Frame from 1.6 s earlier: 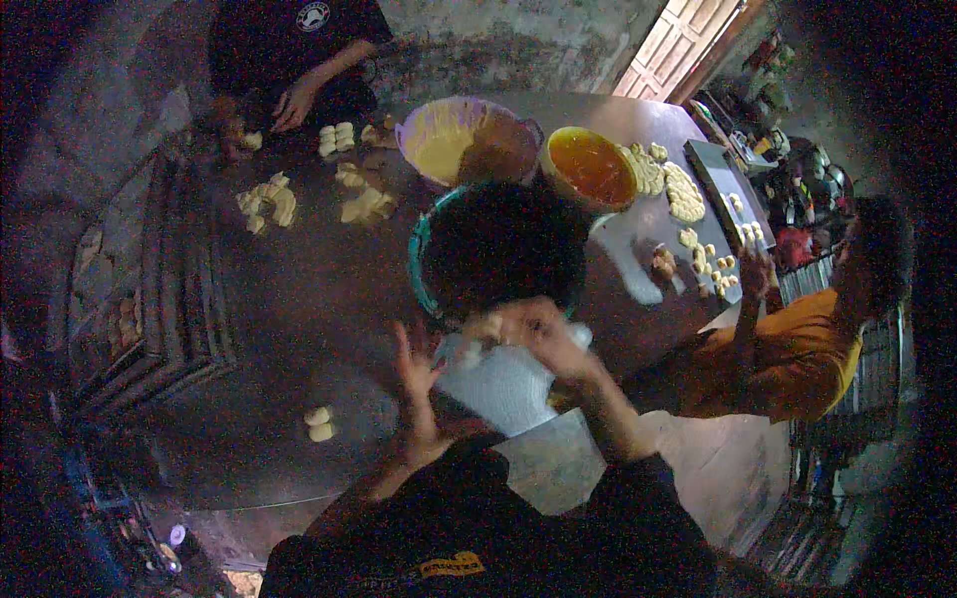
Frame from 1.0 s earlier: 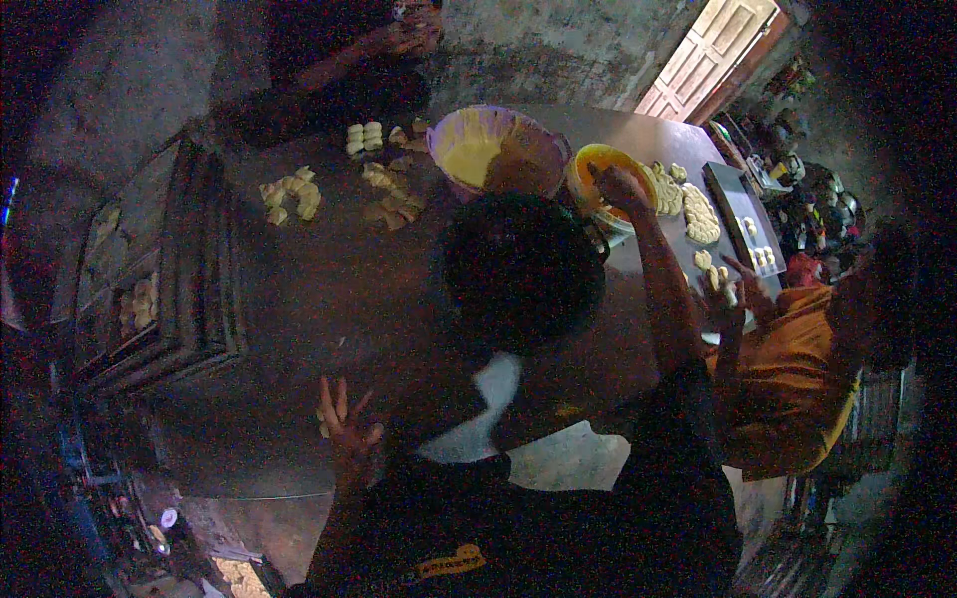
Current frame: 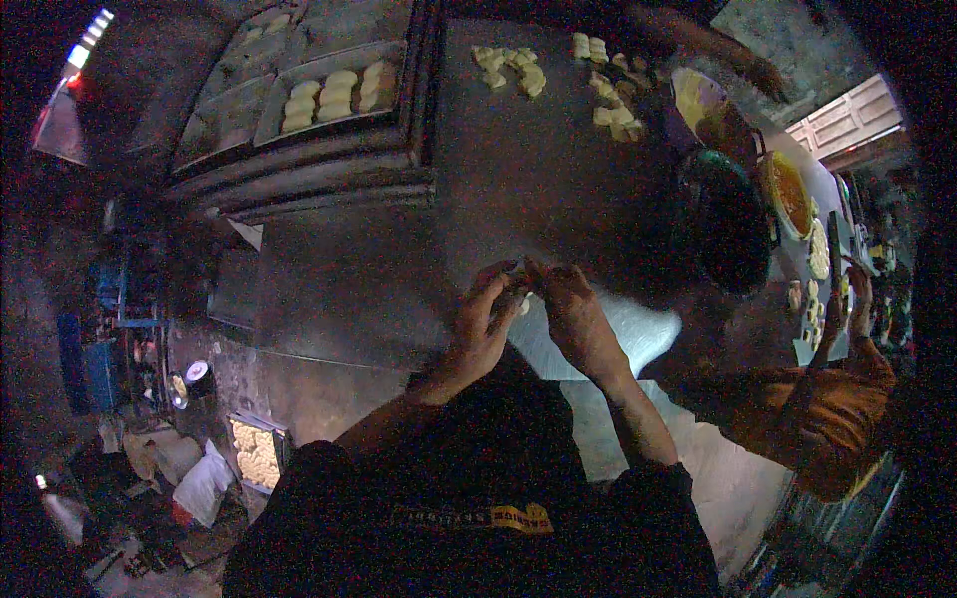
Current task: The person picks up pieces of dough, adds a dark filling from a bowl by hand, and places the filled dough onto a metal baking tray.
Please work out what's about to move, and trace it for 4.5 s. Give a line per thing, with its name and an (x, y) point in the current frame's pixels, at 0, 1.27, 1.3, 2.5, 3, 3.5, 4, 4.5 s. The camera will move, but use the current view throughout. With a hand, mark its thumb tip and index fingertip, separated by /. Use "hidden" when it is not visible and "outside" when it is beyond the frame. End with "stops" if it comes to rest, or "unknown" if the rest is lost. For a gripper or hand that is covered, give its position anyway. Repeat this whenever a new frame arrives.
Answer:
dough piece with orange filling: (520, 290) (586, 336) (584, 337) (539, 297) (523, 321) (259, 116) (241, 133) (241, 133)
pair of shaped dough rolls: (494, 298) (494, 298) (494, 298) (538, 279) (519, 302) (263, 95) (247, 111) (247, 111)
left hand: (517, 298)/(514, 277) (594, 344)/(580, 313) (593, 348)/(580, 315) (522, 317)/(528, 307) (447, 324)/(438, 298) (358, 324)/(366, 307) (351, 318)/(368, 294) (346, 319)/(364, 299)
right hand: (549, 296)/(529, 265) (600, 337)/(599, 325) (600, 339)/(598, 326) (541, 294)/(530, 266) (525, 328)/(503, 301) (274, 119)/(261, 89) (268, 98)/(266, 76) (616, 107)/(622, 108)

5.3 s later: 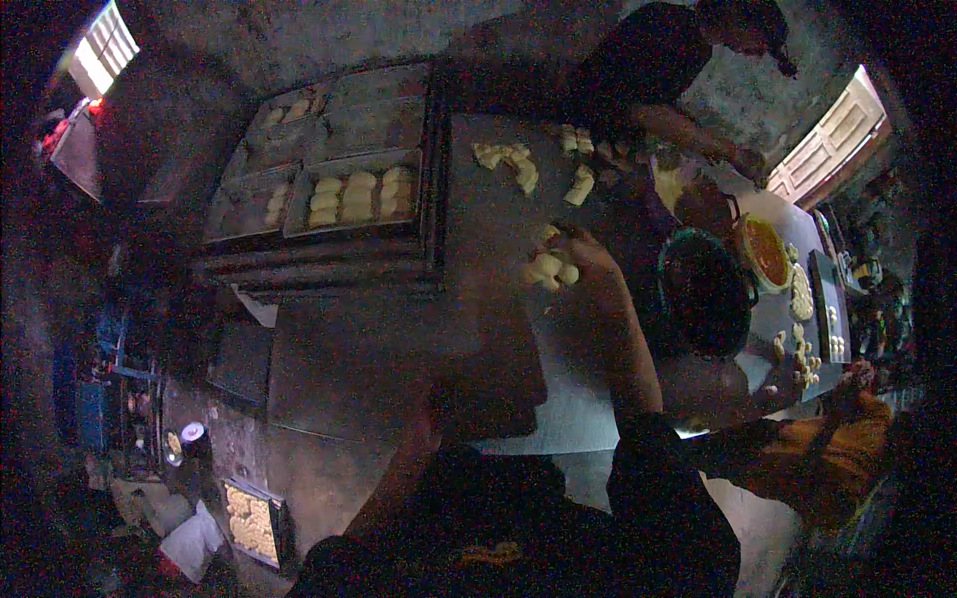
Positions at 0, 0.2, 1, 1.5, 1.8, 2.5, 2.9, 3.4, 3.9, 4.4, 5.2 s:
bunch of cut dough pieces: (550, 268) (530, 337) (521, 344) stops
dough piece with orange filling: hidden hidden (536, 390) (646, 397) (685, 448) (749, 231) (753, 234) (575, 417) (489, 443) (499, 465) (567, 431)
left hand: (427, 390)/(443, 378) (448, 391)/(462, 380) (526, 398)/(523, 388) (624, 409)/(627, 378) (658, 481)/(686, 447) (640, 404)/(601, 344) (603, 404)/(589, 359) (549, 408)/(552, 390) (490, 432)/(491, 417) (503, 457)/(505, 445) (561, 446)/(562, 422)
right hand: (552, 237)/(543, 232) (557, 289)/(560, 281) (542, 403)/(539, 381) (625, 407)/(637, 386) (646, 460)/(651, 434) (745, 234)/(743, 230) (753, 232)/(753, 224) (596, 383)/(581, 381) (509, 450)/(501, 426) (521, 460)/(521, 446) (570, 441)/(565, 427)

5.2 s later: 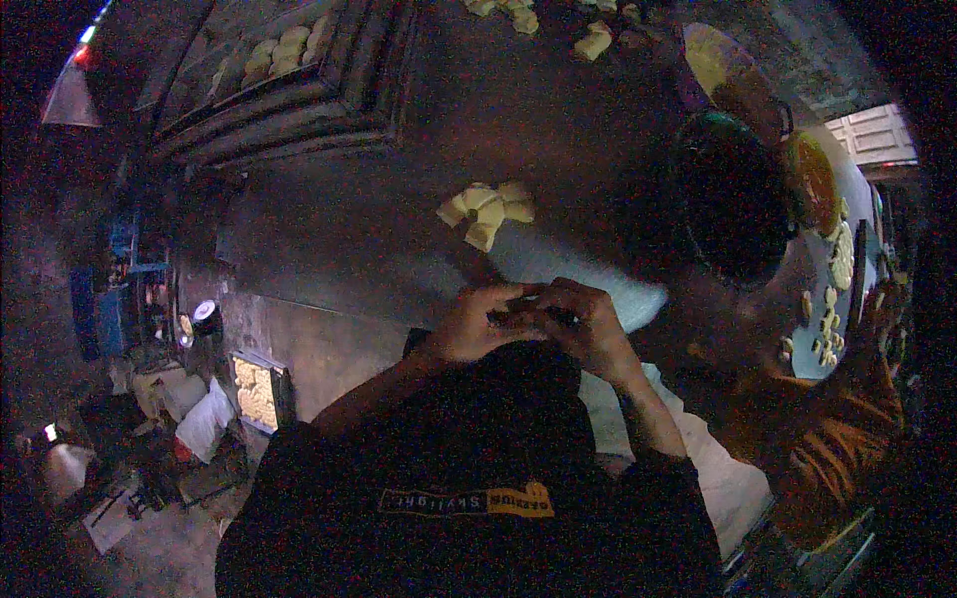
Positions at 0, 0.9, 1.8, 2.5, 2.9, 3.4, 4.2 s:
dough piece with orange filling: (525, 312) (473, 286) stops
dough piece with dark filling: (481, 235) (481, 235) (585, 313) (702, 298) (687, 208) (695, 215) (490, 254)
left hand: (528, 330)/(534, 302) (443, 246)/(438, 212) (567, 309)/(571, 284) (651, 344)/(653, 246) (610, 263)/(596, 229) (619, 262)/(613, 244) (487, 271)/(495, 257)
right hand: (535, 327)/(531, 307) (510, 262)/(524, 236) (582, 311)/(598, 286) (660, 316)/(643, 289) (683, 212)/(673, 195) (687, 225)/(674, 208) (515, 266)/(516, 238)

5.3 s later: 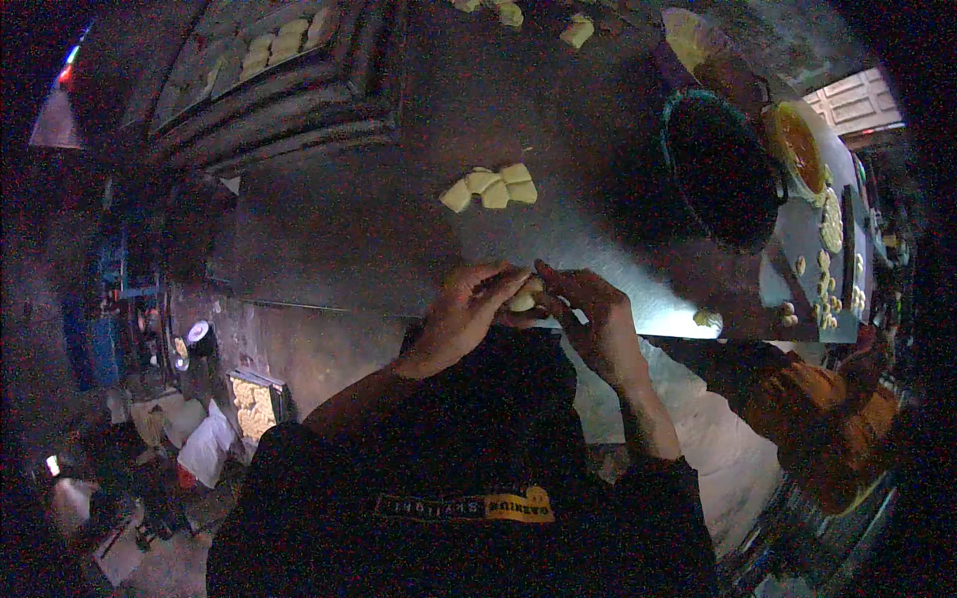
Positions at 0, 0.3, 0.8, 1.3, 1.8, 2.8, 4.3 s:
dough piece with dark filling: (525, 295) (566, 304) (508, 322) (495, 282) (478, 280) stops
dough piece with orange filling: (456, 196) (456, 196) (456, 196) (456, 196) (460, 197) (608, 255) (788, 126)
left hand: (519, 283)/(523, 281) (554, 300)/(560, 281) (506, 323)/(510, 311) (420, 279)/(428, 260) (386, 279)/(404, 258) (563, 264)/(556, 216) (550, 245)/(513, 191)
right hand: (549, 305)/(541, 273) (571, 315)/(567, 300) (539, 344)/(521, 326) (499, 260)/(490, 234) (486, 199)/(482, 174) (575, 267)/(591, 235) (783, 124)/(789, 130)

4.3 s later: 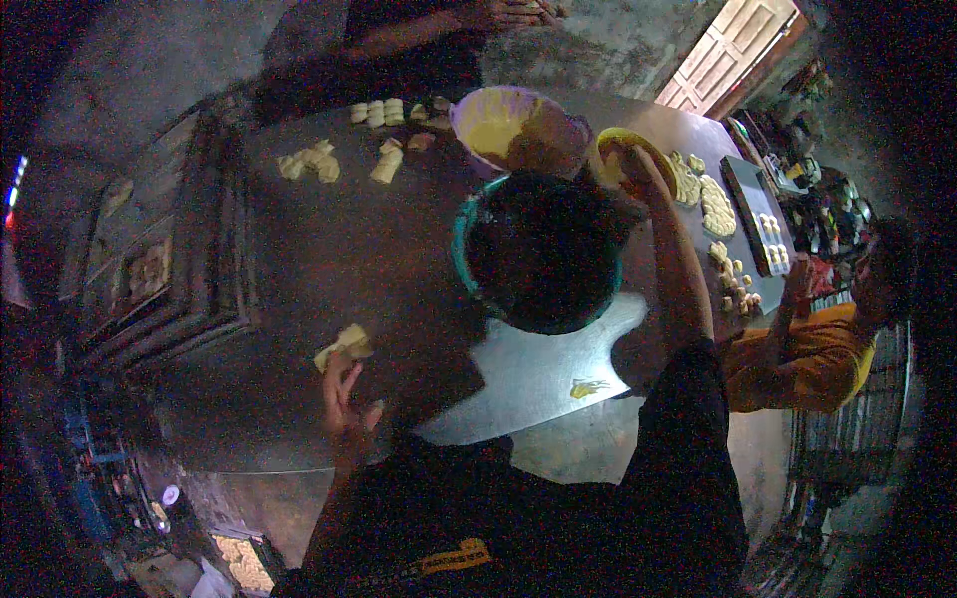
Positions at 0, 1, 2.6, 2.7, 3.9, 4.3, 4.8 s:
dough piece with orange filling: (338, 431) (338, 431) (338, 431) (338, 431) (373, 397) (107, 302) (105, 300)
dough piece with dark filling: (343, 434) (343, 434) (343, 434) (343, 434) (374, 410) (106, 319) (104, 314)
dough piece with orange filling: (613, 155) (309, 448) (364, 454) (359, 449) (380, 418) (91, 358) (127, 264)
left hand: (380, 397)/(342, 357) (328, 433)/(328, 415) (363, 446)/(371, 434) (357, 443)/(364, 429) (282, 460)/(266, 437) (249, 467)/(246, 455) (270, 481)/(264, 467)
right hand: (615, 153)/(626, 154) (352, 455)/(317, 429) (397, 472)/(371, 461) (395, 470)/(368, 456) (380, 426)/(365, 399) (113, 338)/(99, 317) (135, 256)/(122, 229)

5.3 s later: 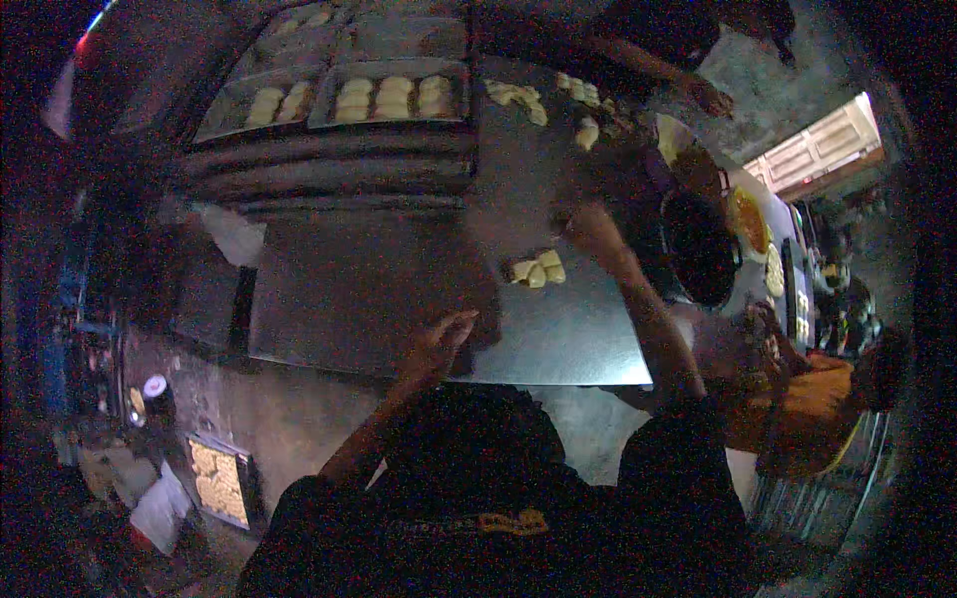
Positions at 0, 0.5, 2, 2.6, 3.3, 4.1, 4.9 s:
dough piece with dark filling: (555, 272) (531, 264) (663, 261) (640, 256) (612, 305) (529, 360) (549, 342)
left hand: (468, 330)/(471, 312) (516, 266)/(523, 239) (616, 299)/(621, 292) (610, 275)/(613, 269) (594, 299)/(601, 290) (513, 352)/(518, 344) (544, 329)/(548, 324)
right hand: (563, 224)/(554, 213) (522, 276)/(521, 259) (660, 260)/(645, 265) (639, 254)/(631, 254) (626, 278)/(610, 289) (536, 389)/(540, 372) (564, 348)/(559, 333)

